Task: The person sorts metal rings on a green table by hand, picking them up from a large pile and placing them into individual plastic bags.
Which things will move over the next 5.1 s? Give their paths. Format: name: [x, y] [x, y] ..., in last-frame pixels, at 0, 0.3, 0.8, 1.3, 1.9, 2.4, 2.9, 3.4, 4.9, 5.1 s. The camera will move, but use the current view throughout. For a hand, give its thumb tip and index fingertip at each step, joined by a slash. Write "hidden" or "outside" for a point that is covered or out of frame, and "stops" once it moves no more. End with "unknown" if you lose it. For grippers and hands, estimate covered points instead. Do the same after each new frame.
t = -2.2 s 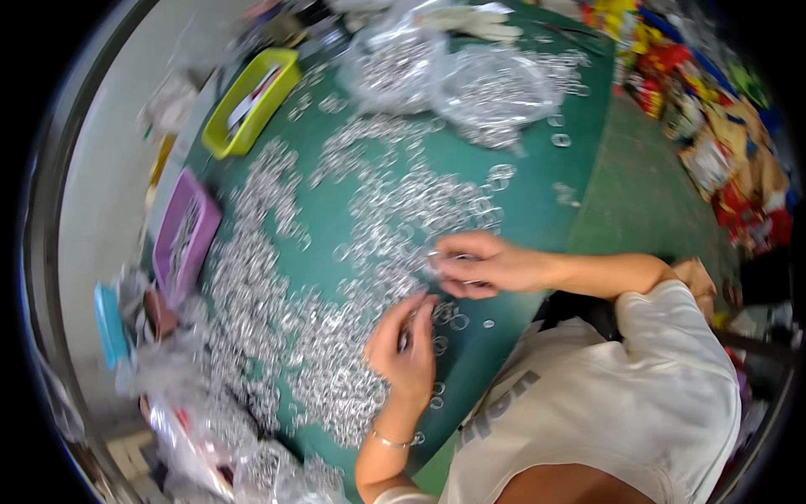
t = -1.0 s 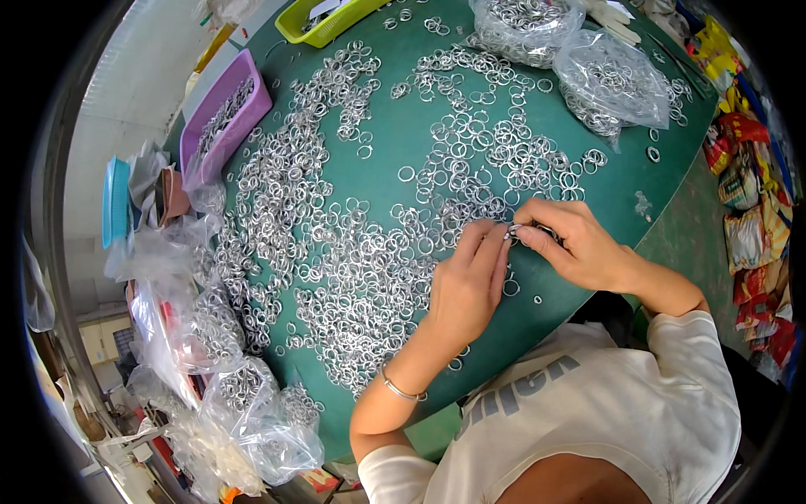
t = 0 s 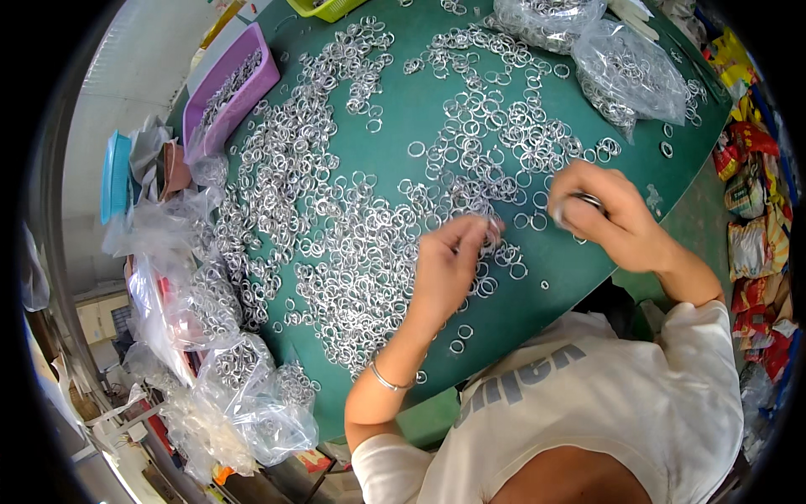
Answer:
bunch of silver metal rings: [584, 203] [558, 210] [536, 218] [539, 221] [539, 229] [555, 239] [536, 228] [537, 251] hidden hidden
handful of silver metal rings: hidden [481, 224] [473, 239] [466, 253] [461, 261] [442, 255] [440, 251] [451, 287] hidden hidden
left hand: [483, 225]/[497, 234] [468, 205]/[492, 205] [471, 215]/[497, 211] [490, 233]/[487, 222] [488, 240]/[491, 226] [470, 233]/[480, 235] [461, 231]/[461, 214] [447, 256]/[464, 235] [467, 215]/[436, 169] [459, 198]/[439, 174]
right hand: [564, 205]/[559, 211] [543, 180]/[539, 194] [505, 223]/[495, 207] [515, 225]/[513, 227] [512, 228]/[516, 244] [523, 238]/[533, 244] [511, 218]/[502, 228] [516, 224]/[498, 241] [509, 181]/[518, 177] [498, 193]/[504, 187]

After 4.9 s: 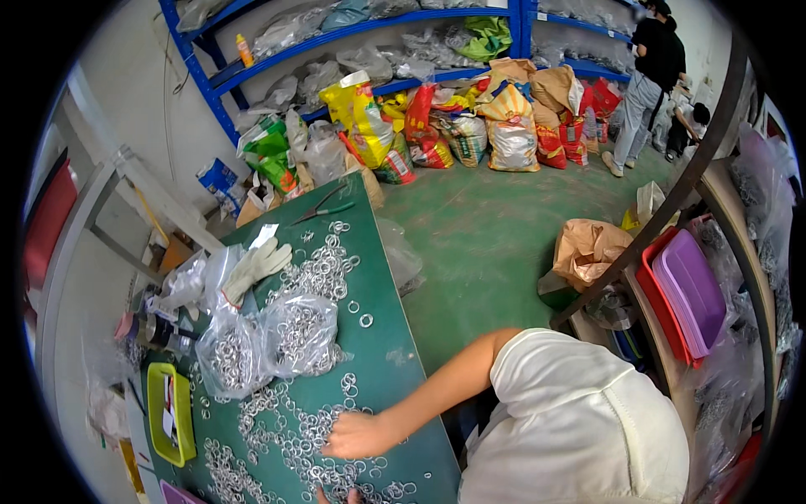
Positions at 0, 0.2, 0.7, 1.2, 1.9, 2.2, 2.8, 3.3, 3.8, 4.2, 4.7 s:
bunch of silver metal rings: hidden hidden hidden hidden hidden hidden hidden hidden [293, 442] [315, 446] [327, 466]
left hand: [358, 493]/[320, 492] [346, 490]/[326, 490] [337, 501]/[335, 503] [321, 494]/[312, 492] [305, 498]/[298, 493] [340, 497]/[319, 496] [339, 482]/[322, 474] [324, 482]/[312, 476] [308, 482]/[294, 478] [301, 477]/[295, 474] [315, 487]/[317, 472]
right hand: [350, 453]/[349, 447] [357, 462]/[354, 456] [344, 428]/[347, 425] [624, 77]/[630, 75] [339, 400]/[319, 392] [360, 448]/[348, 448] [317, 440]/[315, 433] [318, 442]/[313, 438] [291, 459]/[300, 457] [301, 449]/[307, 455] [316, 476]/[316, 474]

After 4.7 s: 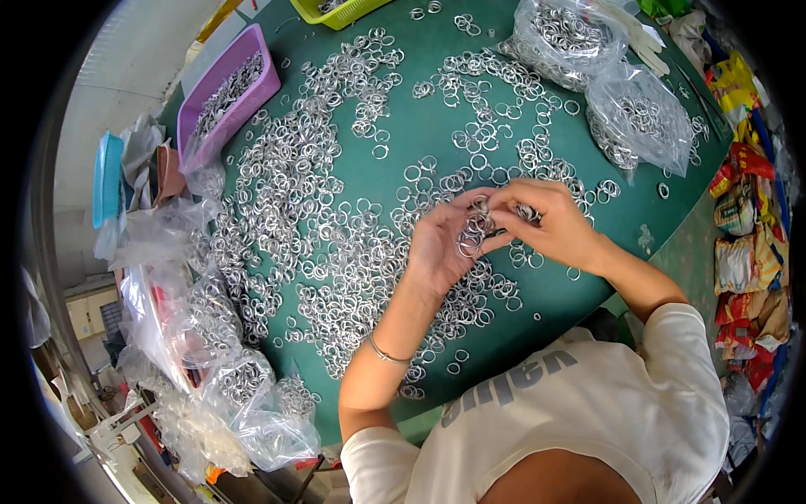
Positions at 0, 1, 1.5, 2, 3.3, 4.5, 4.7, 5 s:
bunch of silver metal rings: [526, 213] [578, 218] [600, 220] [589, 214] [596, 250] [594, 231] [583, 230] [579, 243]
handful of silver metal rings: [474, 233] [486, 254] [512, 228] [527, 237] hidden [525, 262] [514, 260] [514, 264]
left hand: [464, 199]/[489, 193] [495, 214]/[505, 218] [545, 225]/[537, 197] [548, 222]/[550, 208] [560, 255]/[562, 265] [534, 245]/[546, 235] [538, 253]/[543, 234] [545, 257]/[532, 218]
right hand: [502, 203]/[498, 199] [543, 200]/[543, 192] [574, 178]/[588, 198] [568, 212]/[568, 217] [580, 251]/[578, 252] [591, 202]/[578, 214] [560, 235]/[552, 227] [552, 243]/[548, 235]

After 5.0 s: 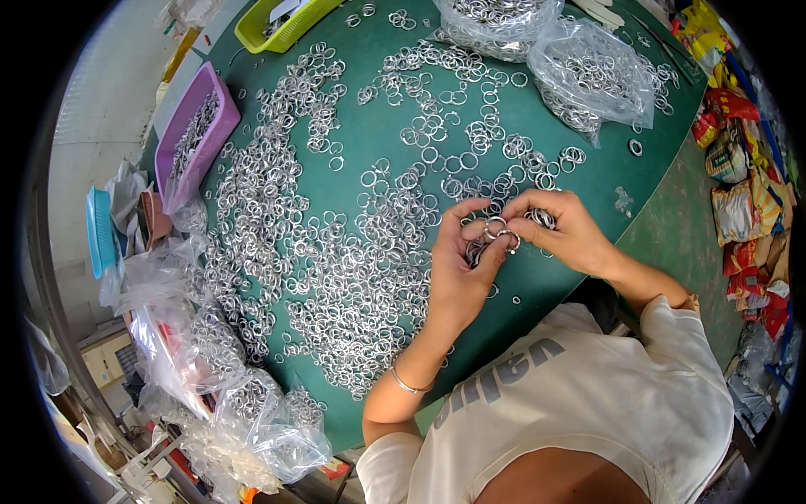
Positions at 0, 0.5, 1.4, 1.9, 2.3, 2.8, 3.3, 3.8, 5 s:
bunch of silver metal rings: [542, 219] [542, 208] [548, 215] [546, 232] [548, 240] [554, 201] [506, 159] [557, 146] [538, 128]
handful of silver metal rings: [476, 252] [485, 254] [480, 245] [478, 239] [455, 236] [430, 233] [415, 249] [414, 250] [440, 246]
left hand: [507, 240]/[487, 202] [514, 241]/[495, 214] [499, 231]/[498, 216] [497, 240]/[506, 217] [496, 234]/[500, 226] [447, 219]/[450, 209] [412, 209]/[427, 204] [406, 217]/[419, 200] [433, 210]/[455, 203]
right hand: [512, 224]/[507, 217] [516, 208]/[512, 214] [516, 215]/[522, 215] [520, 227]/[525, 224] [521, 235]/[526, 229] [524, 205]/[528, 217] [480, 153]/[498, 170] [538, 107]/[522, 124] [522, 96]/[519, 115]

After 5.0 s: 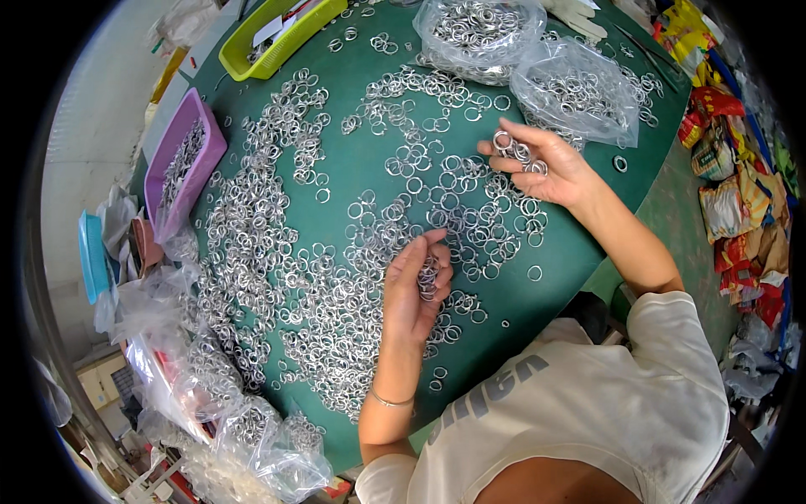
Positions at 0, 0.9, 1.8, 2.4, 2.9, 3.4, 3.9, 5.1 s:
bunch of silver metal rings: [521, 154] [562, 181] hidden hidden [550, 175] [550, 181] [549, 200] [541, 191]
handful of silver metal rings: [428, 276] [435, 282] [455, 225] [466, 192] [491, 210] [482, 232] [476, 232] [451, 236]
left hand: [420, 241]/[441, 233] [430, 243]/[453, 251] [468, 193]/[456, 183] [480, 188]/[474, 178] [510, 207]/[500, 179] [501, 203]/[501, 192] [502, 209]/[504, 201] [448, 193]/[474, 198]
right hand: [505, 122]/[502, 141] [543, 183]/[539, 171] [527, 174]/[522, 161] [513, 180]/[504, 171] [523, 171]/[518, 189] [520, 178]/[518, 198] [521, 197]/[527, 198] [515, 188]/[507, 202]

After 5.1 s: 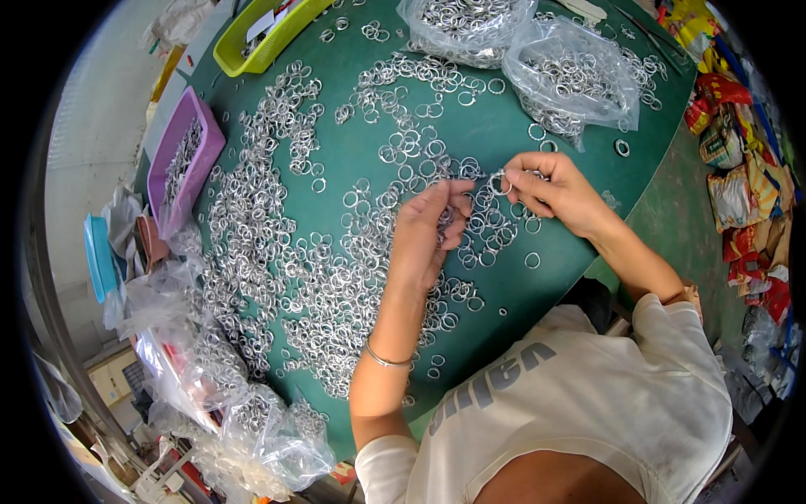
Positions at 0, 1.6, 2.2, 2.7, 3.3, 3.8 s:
bunch of silver metal rings: [536, 176] [535, 183] hidden hidden hidden [579, 196]
handful of silver metal rings: [446, 223] [457, 215] [407, 208] [440, 218] [497, 183] [498, 210]
left hand: [441, 180]/[469, 184] [478, 200]/[471, 191] [427, 189]/[424, 183] [463, 200]/[460, 206] [517, 181]/[516, 154] [526, 200]/[527, 187]
right hand: [510, 174]/[502, 188] [511, 188]/[512, 184] [559, 164]/[558, 148] [568, 168]/[569, 154] [543, 173]/[544, 176] [557, 190]/[548, 195]

